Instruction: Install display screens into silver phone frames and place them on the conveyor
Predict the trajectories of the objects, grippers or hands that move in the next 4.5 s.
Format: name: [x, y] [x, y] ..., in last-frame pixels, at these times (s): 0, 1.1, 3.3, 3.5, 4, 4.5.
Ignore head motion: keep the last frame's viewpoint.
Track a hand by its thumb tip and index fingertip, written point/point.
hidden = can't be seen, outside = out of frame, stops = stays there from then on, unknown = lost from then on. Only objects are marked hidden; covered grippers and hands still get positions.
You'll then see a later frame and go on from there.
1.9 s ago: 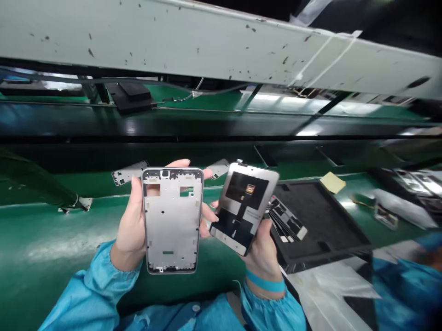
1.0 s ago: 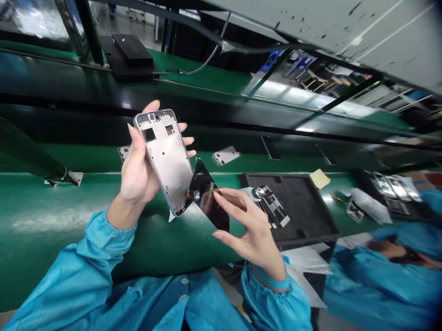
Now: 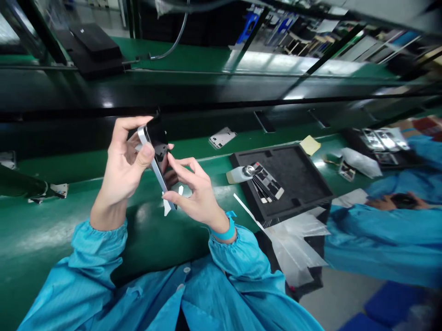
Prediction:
silver phone frame: [155, 164] [169, 177] [244, 124] stops
black display screen: [162, 156] [169, 175] [244, 124] stops
silver phone frame: [222, 138] [222, 138] [222, 138] [360, 103] [246, 126] [184, 187]
black display screen: [267, 181] [267, 181] [259, 174] [259, 176] [294, 174] [209, 153]
left hand: [157, 147]/[151, 125] [123, 121]/[160, 129] [262, 128]/[257, 121] [271, 126]/[265, 120] [228, 96]/[224, 100] [199, 149]/[203, 148]
right hand: [157, 198]/[163, 153] [191, 191]/[180, 210] [262, 182]/[274, 174] [260, 185]/[277, 174] [287, 180]/[298, 178] [206, 184]/[216, 156]

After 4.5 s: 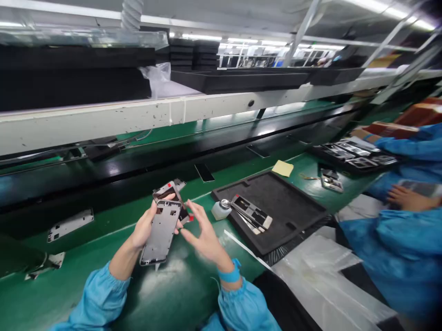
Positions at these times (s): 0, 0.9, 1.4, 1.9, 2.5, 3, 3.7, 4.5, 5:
silver phone frame: [161, 232] [184, 227] [155, 227] [164, 248] [158, 261] [153, 212] [159, 218] [164, 233] [159, 230]
black display screen: [173, 200] [167, 205] [145, 193] [154, 204] [194, 210] [161, 225] [143, 213] [143, 231] [142, 228]
left hand: [157, 199]/[174, 196] [174, 227]/[181, 202] [128, 188]/[156, 188] [117, 200]/[160, 198] [78, 207]/[118, 197] [98, 191]/[119, 178] [131, 206]/[132, 192] [132, 196]/[158, 203] [123, 197]/[145, 198]
right hand: [180, 226]/[184, 200] [170, 198]/[174, 200] [189, 218]/[193, 224] [173, 224]/[168, 236] [197, 226]/[178, 219] [168, 255]/[160, 222] [146, 240]/[152, 202] [166, 202]/[155, 212] [161, 210]/[159, 225]

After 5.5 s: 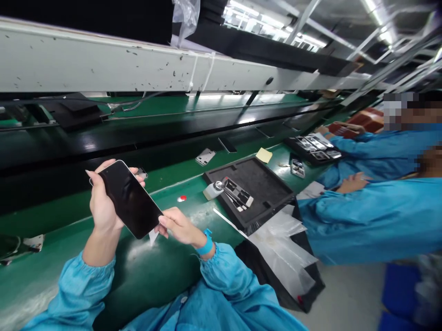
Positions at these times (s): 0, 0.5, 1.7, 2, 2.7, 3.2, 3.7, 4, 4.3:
silver phone frame: [131, 200] [134, 201] [172, 175] [189, 154] [211, 150] stops
black display screen: [131, 200] [134, 201] [172, 175] [189, 154] [211, 150] stops
silver phone frame: [205, 157] [205, 157] [205, 157] [205, 157] [205, 157] [213, 152] [170, 168] [165, 207] [165, 209]
black display screen: [238, 192] [238, 192] [238, 192] [238, 192] [232, 189] [240, 192] [253, 189] [214, 183] [176, 172]
left hand: [87, 163]/[114, 162] [94, 164]/[117, 162] [126, 151]/[144, 148] [154, 137]/[168, 133] [217, 137]/[211, 134] [228, 149]/[223, 144] [173, 136]/[183, 136] [173, 162]/[197, 165] [162, 180]/[179, 171]
right hand: [156, 216]/[161, 234] [159, 216]/[166, 237] [178, 205]/[172, 217] [212, 199]/[185, 199] [236, 198]/[239, 188] [238, 198]/[247, 189] [258, 187]/[258, 194] [227, 183]/[221, 188] [188, 176]/[184, 167]

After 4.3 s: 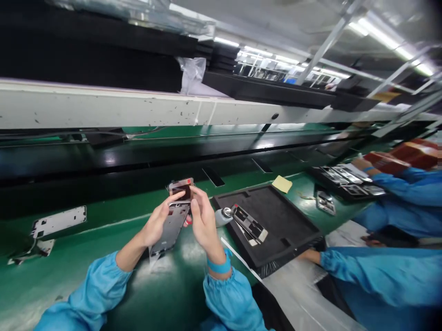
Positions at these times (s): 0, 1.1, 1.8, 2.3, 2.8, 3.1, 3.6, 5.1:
silver phone frame: [170, 229] [143, 201] [158, 221] [173, 243] [164, 239] [163, 210] [161, 208] [171, 226]
black display screen: [181, 193] [141, 168] [162, 186] [183, 203] [227, 220] [183, 224] [181, 227] [170, 225]
left hand: [166, 199]/[185, 192] [131, 172]/[143, 169] unknown
right hand: [192, 198]/[190, 188] [173, 218]/[178, 222] unknown

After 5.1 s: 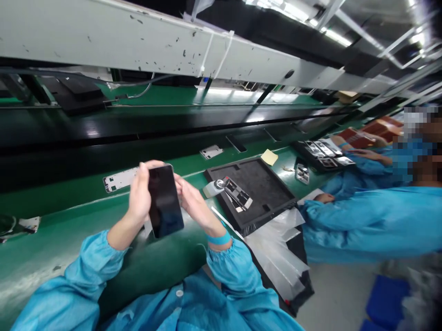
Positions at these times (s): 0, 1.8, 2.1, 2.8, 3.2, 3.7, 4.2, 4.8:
silver phone frame: [165, 200] hidden [217, 149] stops
black display screen: [165, 200] hidden [217, 149] stops
silver phone frame: [211, 152] [211, 152] [211, 152] [216, 142] [164, 162] [179, 208] [199, 197] [153, 181]
black display screen: [238, 192] [229, 184] [227, 187] [239, 189] [253, 186] [201, 173] [203, 178] [165, 144]
right hand: [181, 185]/[175, 200] [240, 189]/[241, 183] [232, 195]/[237, 186] [240, 192]/[246, 191] [271, 182]/[258, 189] [222, 183]/[214, 169] [219, 167]/[215, 173] [179, 193]/[182, 197]

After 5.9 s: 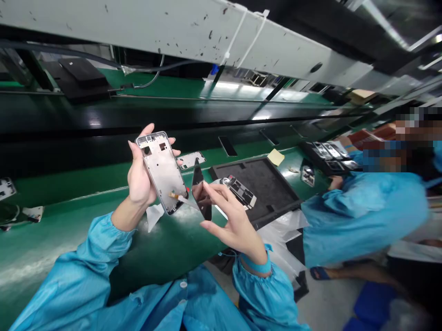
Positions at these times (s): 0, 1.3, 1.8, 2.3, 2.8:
silver phone frame: [162, 172] [173, 177] [177, 188] [193, 221] [165, 181]
black display screen: [201, 193] [176, 172] [174, 188] [189, 220] [163, 181]
left hand: [127, 134]/[154, 123] [176, 155]/[170, 143] [166, 143]/[190, 152] [197, 175]/[212, 183] [141, 128]/[163, 137]
right hand: [198, 222]/[202, 182] [178, 200]/[184, 160] [196, 180]/[186, 161] [224, 183]/[204, 204] [193, 206]/[188, 227]

